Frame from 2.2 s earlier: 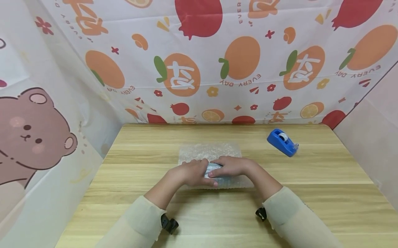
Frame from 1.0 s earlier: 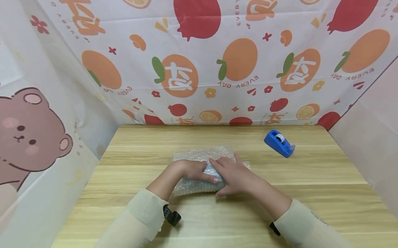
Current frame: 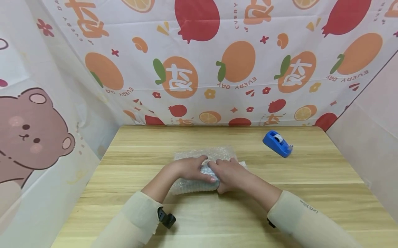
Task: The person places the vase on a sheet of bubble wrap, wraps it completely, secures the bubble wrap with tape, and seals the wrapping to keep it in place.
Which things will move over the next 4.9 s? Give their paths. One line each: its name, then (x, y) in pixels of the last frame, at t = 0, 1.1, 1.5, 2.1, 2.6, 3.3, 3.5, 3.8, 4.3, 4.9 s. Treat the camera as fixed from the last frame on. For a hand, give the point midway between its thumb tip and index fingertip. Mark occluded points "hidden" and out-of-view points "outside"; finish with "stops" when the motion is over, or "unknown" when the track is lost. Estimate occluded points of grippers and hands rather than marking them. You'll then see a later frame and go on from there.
left hand: (201, 168) (204, 173) (204, 169) (203, 175) (200, 183) stops
right hand: (204, 182) (202, 181) (203, 179) (200, 177) (202, 185) (210, 173) (205, 175) (204, 177) (208, 180) (208, 182)

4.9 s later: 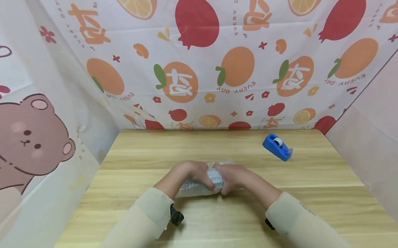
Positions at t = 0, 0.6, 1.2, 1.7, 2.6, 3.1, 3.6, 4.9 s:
right hand: (208, 186) (207, 184) (207, 187) (206, 178) (205, 179) (206, 182) (206, 184) (203, 179)

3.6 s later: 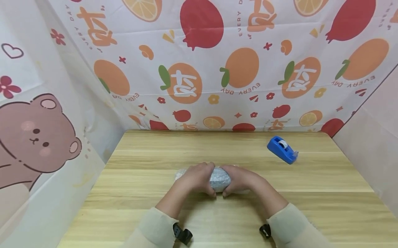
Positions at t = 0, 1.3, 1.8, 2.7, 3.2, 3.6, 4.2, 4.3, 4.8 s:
left hand: (204, 187) (206, 183) (205, 183) (203, 181) (203, 179) (204, 177) stops
right hand: (209, 186) (206, 181) (207, 185) (208, 184) (207, 176) (206, 175) (209, 175) stops

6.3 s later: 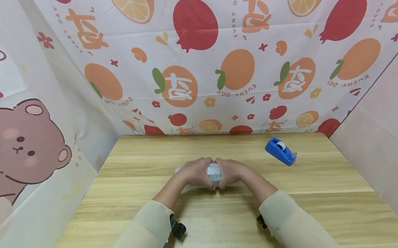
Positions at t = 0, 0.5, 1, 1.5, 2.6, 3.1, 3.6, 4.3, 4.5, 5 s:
vase in clear bubble wrap: (214, 174) (214, 173) (214, 171) (213, 170) (214, 167) (214, 165) (213, 162) (214, 158) stops
left hand: (204, 180) (204, 179) (204, 177) (205, 175) (204, 172) (205, 169) (205, 165) (204, 162) stops
right hand: (208, 180) (208, 179) (208, 178) (208, 178) (208, 175) (208, 172) (207, 168) (207, 164) stops

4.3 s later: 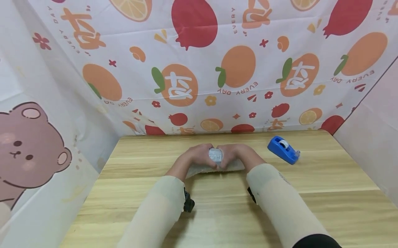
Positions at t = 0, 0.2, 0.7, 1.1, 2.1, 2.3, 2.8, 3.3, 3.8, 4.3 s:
left hand: (206, 162) (206, 160) (206, 160) (205, 159) (200, 159) (197, 159) (197, 162) stops

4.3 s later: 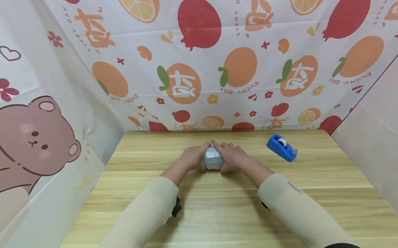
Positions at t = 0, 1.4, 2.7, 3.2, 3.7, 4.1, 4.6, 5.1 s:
right hand: (205, 156) (207, 154) (209, 161) (210, 163) (212, 165) (212, 164) (207, 162) (207, 159)

